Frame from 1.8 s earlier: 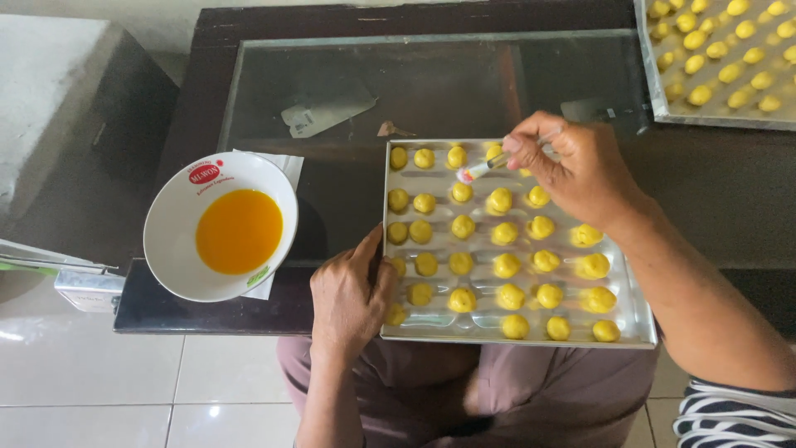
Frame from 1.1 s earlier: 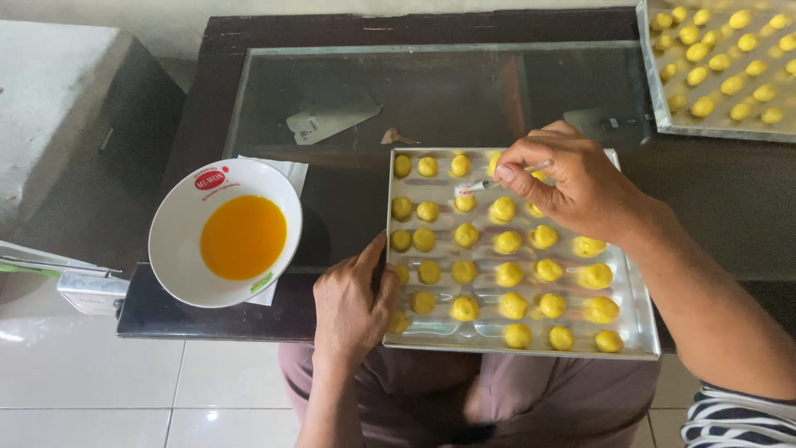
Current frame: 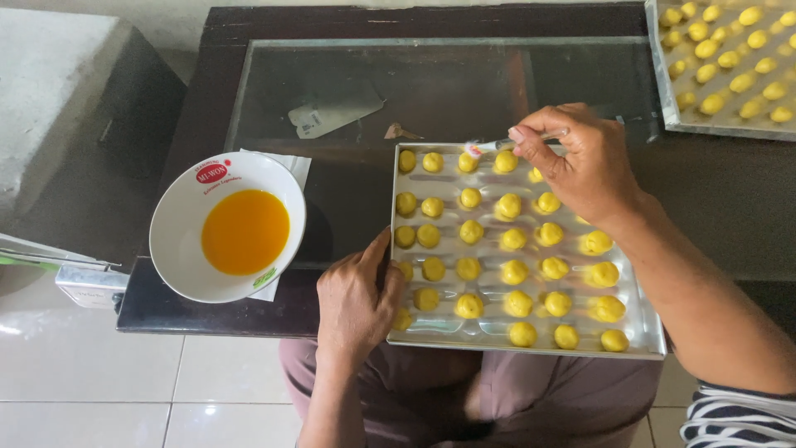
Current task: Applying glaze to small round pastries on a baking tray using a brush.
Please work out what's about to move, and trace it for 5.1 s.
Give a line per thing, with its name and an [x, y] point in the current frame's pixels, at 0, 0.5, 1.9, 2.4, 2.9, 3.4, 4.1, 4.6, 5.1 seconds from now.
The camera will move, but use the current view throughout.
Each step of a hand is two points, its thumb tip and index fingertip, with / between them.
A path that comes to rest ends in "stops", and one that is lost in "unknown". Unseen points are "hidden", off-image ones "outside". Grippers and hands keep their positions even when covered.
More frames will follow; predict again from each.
small pastry brush with clear handle: [512, 142] [474, 164] [483, 191] [482, 178] [486, 205] [483, 207] [485, 266] [482, 264] [490, 278]
right hand: [515, 135]/[518, 147] [485, 168]/[480, 169] [485, 180]/[485, 193] [484, 169]/[488, 181] [486, 190]/[490, 206] [489, 204]/[488, 208] [498, 283]/[491, 274] [487, 275]/[484, 265] [505, 293]/[498, 283]

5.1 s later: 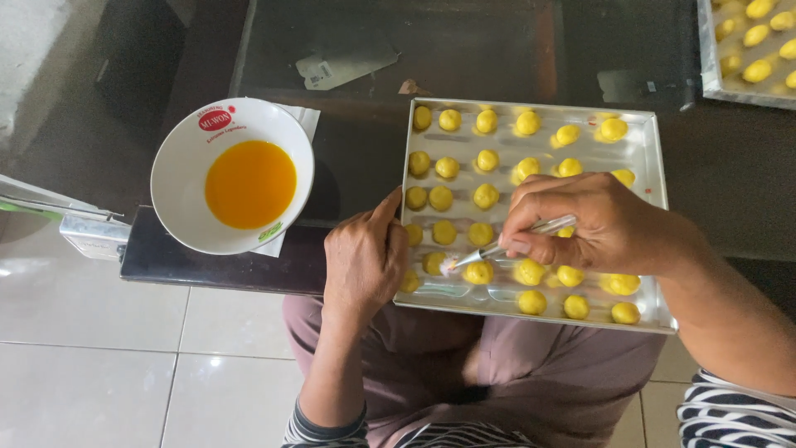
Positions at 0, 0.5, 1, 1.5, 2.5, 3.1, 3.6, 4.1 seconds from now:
small pastry brush with clear handle: [506, 244] [482, 274] [481, 232] [482, 219] [485, 165] [481, 123] [510, 115] [540, 114]
right hand: [521, 260]/[515, 250] [498, 292]/[480, 284] [490, 236]/[479, 239] [492, 221]/[481, 225] [496, 167]/[487, 166] [488, 129]/[478, 128] [518, 116]/[512, 118] [551, 117]/[547, 113]

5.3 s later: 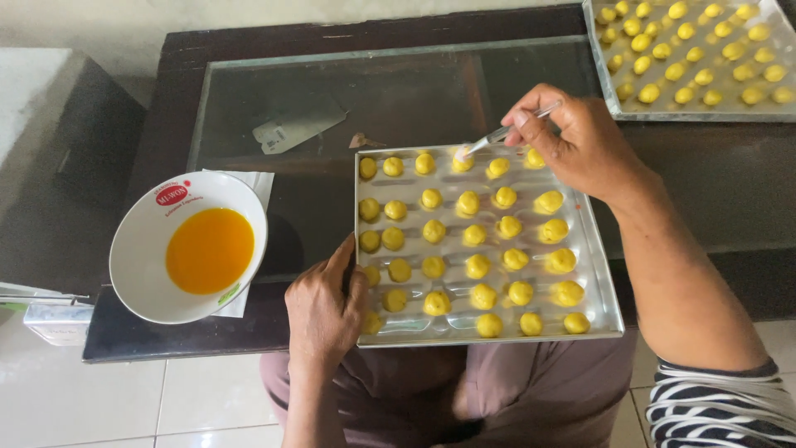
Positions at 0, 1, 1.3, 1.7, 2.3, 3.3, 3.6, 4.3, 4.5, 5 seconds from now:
small pastry brush with clear handle: [507, 129] [536, 134] [534, 131] [560, 128] [566, 124] [569, 171] [571, 158] [542, 163] [530, 169] [520, 162]
right hand: [519, 124]/[514, 126] [543, 111]/[547, 121] [542, 111]/[543, 122] [561, 102]/[570, 118] [565, 101]/[572, 116] [567, 153]/[565, 154] [571, 137]/[570, 145] [544, 150]/[540, 151] [529, 161]/[528, 156] [518, 155]/[525, 151]

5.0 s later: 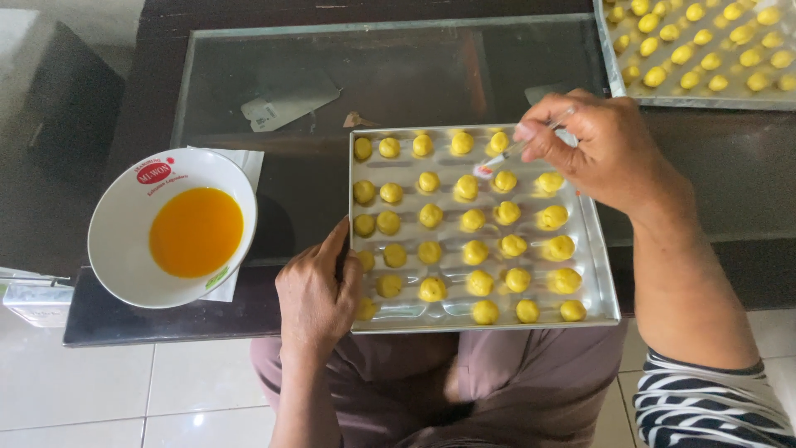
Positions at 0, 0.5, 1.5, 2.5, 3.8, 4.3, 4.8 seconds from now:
small pastry brush with clear handle: [525, 142] [514, 152] [473, 171] [437, 182] [416, 219] [438, 205] [474, 195]
right hand: [524, 135]/[530, 131] [514, 146]/[516, 144] [479, 161]/[475, 172] [441, 176]/[437, 180] [425, 221]/[416, 223] [449, 202]/[441, 212] [480, 190]/[476, 198]

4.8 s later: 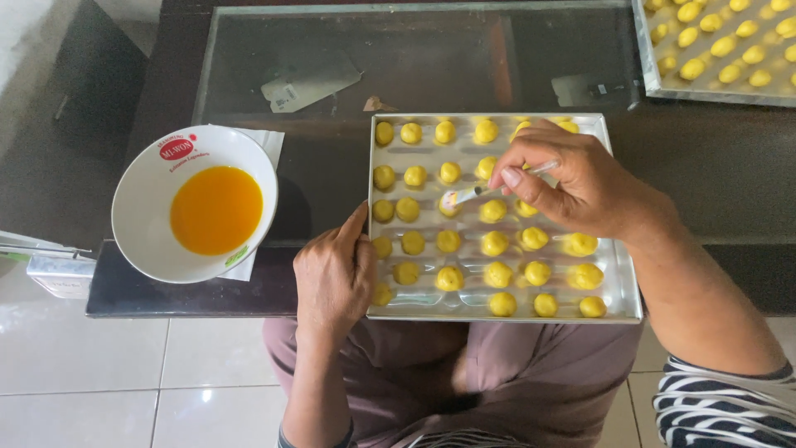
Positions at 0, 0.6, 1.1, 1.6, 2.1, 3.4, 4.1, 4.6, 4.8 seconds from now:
small pastry brush with clear handle: [499, 184] [550, 178] [578, 164] [618, 172] [607, 203] [539, 203] [462, 221] [446, 237] [444, 238]
right hand: [506, 179]/[500, 188] [553, 169]/[548, 178] [577, 153]/[574, 157] [623, 154]/[614, 165] [602, 196]/[593, 191] [549, 198]/[537, 199] [468, 227]/[460, 226] [450, 237]/[444, 242] [452, 236]/[444, 245]

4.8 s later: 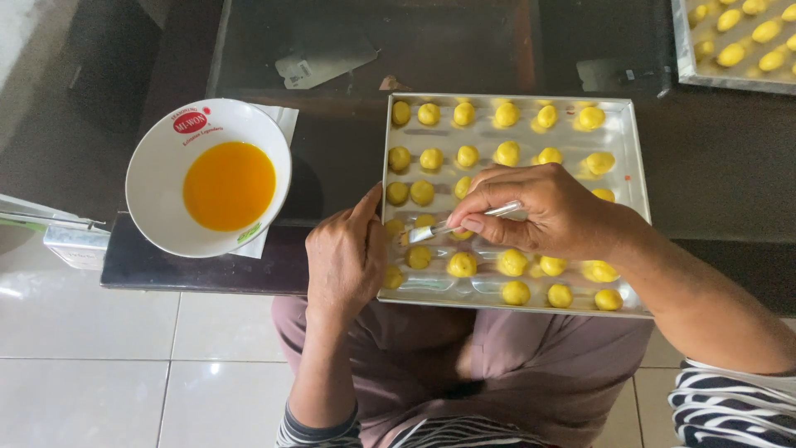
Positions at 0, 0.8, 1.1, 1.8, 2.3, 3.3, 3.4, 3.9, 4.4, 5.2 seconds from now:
small pastry brush with clear handle: [461, 223] [524, 232] [521, 245] [586, 231] [604, 229] [609, 252] [594, 256] [574, 259] [473, 246] [480, 245]
left hand: [369, 227]/[379, 189] [375, 222]/[374, 188] [376, 223]/[375, 189] [385, 228]/[380, 190] [380, 229]/[379, 191] [378, 228]/[377, 191] [378, 227]/[375, 191] [379, 226]/[376, 191] [372, 218]/[378, 189] [376, 226]/[376, 189]
right hand: [470, 221]/[461, 229] [530, 233]/[522, 239] [528, 246]/[524, 249] [585, 236]/[573, 219] [596, 229]/[595, 216] [619, 260]/[593, 244] [603, 264]/[581, 247] [591, 272]/[566, 260] [489, 264]/[469, 252] [492, 260]/[476, 248]

